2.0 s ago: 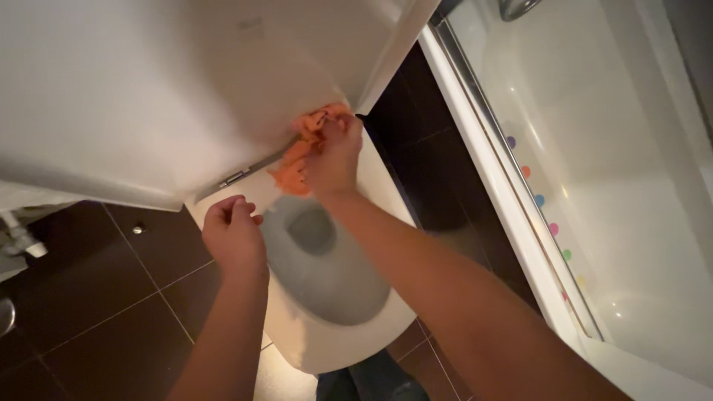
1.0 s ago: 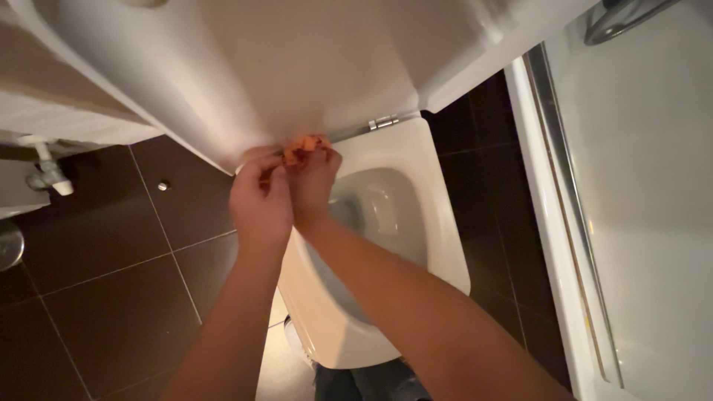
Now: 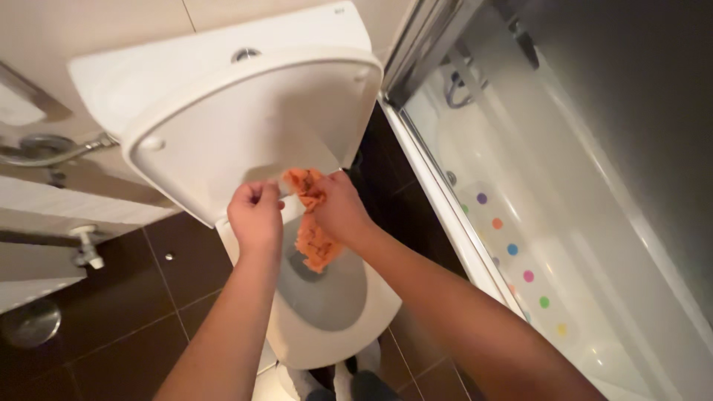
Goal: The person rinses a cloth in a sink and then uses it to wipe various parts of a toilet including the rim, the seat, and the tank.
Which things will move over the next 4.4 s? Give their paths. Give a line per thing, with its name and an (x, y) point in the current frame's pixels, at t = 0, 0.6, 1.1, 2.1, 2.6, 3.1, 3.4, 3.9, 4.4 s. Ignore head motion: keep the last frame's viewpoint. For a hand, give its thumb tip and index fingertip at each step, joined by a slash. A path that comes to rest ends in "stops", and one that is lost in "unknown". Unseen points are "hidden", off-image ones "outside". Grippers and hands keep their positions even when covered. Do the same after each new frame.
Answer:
orange cloth: (313, 219) (355, 223) (363, 239) (409, 377) (374, 326) (365, 320) (354, 316) (359, 318) (368, 271)
white toilet lid: (262, 136) (256, 131) (262, 153) (318, 264) (302, 264) (294, 261) (306, 262) stops
left hand: (269, 178)/(272, 187) (188, 59)/(224, 100) (215, 116)/(226, 131) (319, 330)/(329, 342) (320, 354)/(332, 356) (322, 349)/(331, 362) (332, 331)/(340, 349) (344, 320)/(346, 333) (347, 271)/(352, 281)
right hand: (318, 205)/(312, 196) (363, 206)/(352, 195) (371, 224)/(361, 212) (411, 356)/(395, 347) (397, 344)/(387, 337) (385, 332)/(372, 324) (373, 330)/(361, 322) (366, 318)/(358, 312) (370, 256)/(366, 246)

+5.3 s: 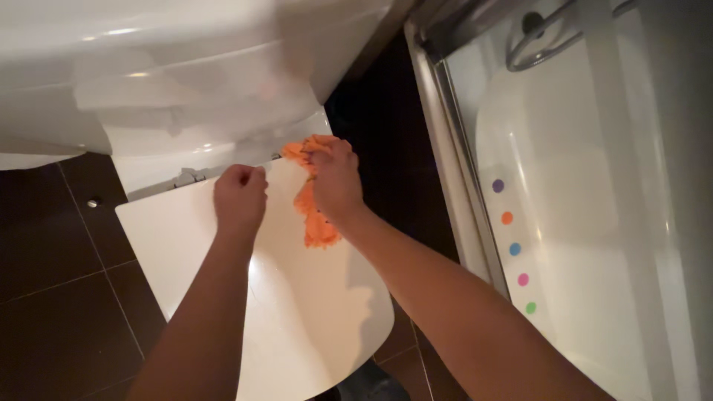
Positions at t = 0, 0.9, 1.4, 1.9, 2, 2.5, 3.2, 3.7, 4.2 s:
orange cloth: (310, 189) (184, 257) (263, 339) (294, 328) (299, 302) (254, 196) (296, 288) (333, 347) (347, 294)
left hand: (262, 171)/(261, 179) (122, 276)/(126, 292) (195, 306)/(194, 317) (240, 299)/(238, 312) (232, 283)/(231, 295) (195, 217)/(204, 234) (281, 297)/(276, 299) (305, 360)/(298, 363) (325, 327)/(317, 329)
right hand: (318, 168)/(309, 156) (165, 289)/(144, 279) (216, 369)/(203, 354) (285, 373)/(245, 357) (288, 344)/(241, 318) (252, 193)/(242, 190) (287, 300)/(278, 297) (328, 381)/(316, 375) (344, 305)/(335, 292)

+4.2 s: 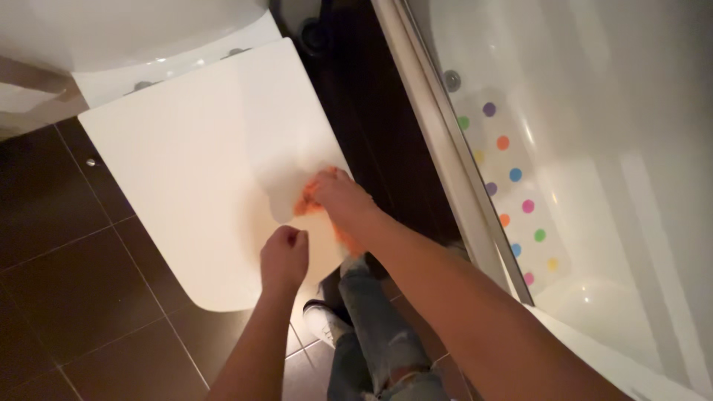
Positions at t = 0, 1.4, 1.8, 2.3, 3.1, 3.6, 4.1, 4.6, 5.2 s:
orange cloth: (320, 200) (239, 85) (236, 92) (161, 135) (256, 173) outside outside outside outside
left hand: (302, 234)/(298, 240) (213, 96)/(213, 104) (175, 99)/(177, 106) (120, 96)/(123, 106) (210, 141)/(210, 150) outside/(135, 1) outside outside outside
right hand: (318, 211)/(309, 200) (244, 106)/(248, 54) (237, 86)/(243, 73) (145, 108)/(145, 92) (266, 192)/(261, 182) (212, 48)/(174, 4) outside outside outside

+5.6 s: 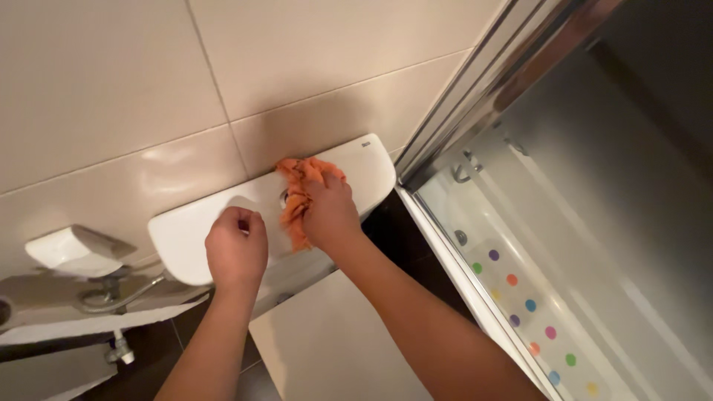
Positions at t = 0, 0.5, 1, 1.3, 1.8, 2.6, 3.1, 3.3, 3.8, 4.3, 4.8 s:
orange cloth: (301, 195) (280, 194) (202, 211) (187, 223) (237, 219) (326, 170) (352, 178) (341, 195) (358, 337) (377, 393) outside
left hand: (255, 212)/(252, 219) (226, 224)/(225, 230) (179, 233)/(177, 241) (174, 245)/(172, 254) (226, 238)/(223, 249) (289, 213)/(283, 218) (300, 237)/(296, 243) (310, 256)/(306, 263) (301, 330)/(293, 336) (328, 387)/(319, 388) outside
right hand: (312, 211)/(306, 185) (264, 225)/(269, 201) (194, 248)/(192, 232) (190, 264)/(183, 250) (255, 249)/(243, 237) (348, 186)/(338, 173) (363, 195)/(359, 183) (350, 214)/(348, 207) (369, 326)/(351, 316) (398, 391)/(380, 368) outside/(423, 400)

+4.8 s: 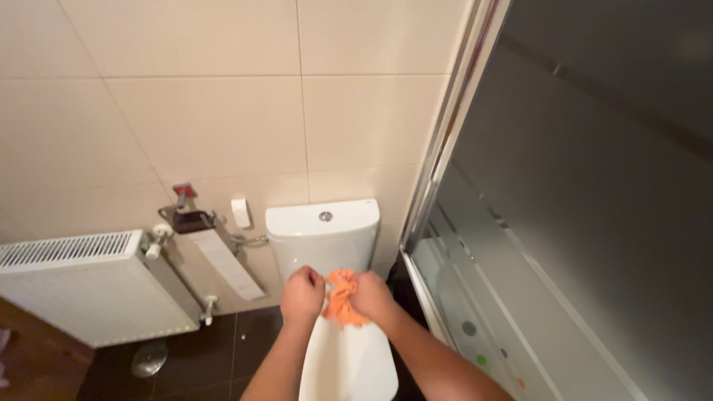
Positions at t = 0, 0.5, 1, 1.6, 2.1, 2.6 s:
orange cloth: (342, 297) (371, 286) (394, 300) (388, 382) outside outside
left hand: (316, 276)/(313, 280) (341, 264)/(338, 267) (378, 275)/(374, 279) (321, 379)/(316, 378) outside outside
right hand: (347, 291)/(344, 281) (378, 279)/(374, 267) (399, 296)/(397, 278) (403, 386)/(401, 359) outside outside

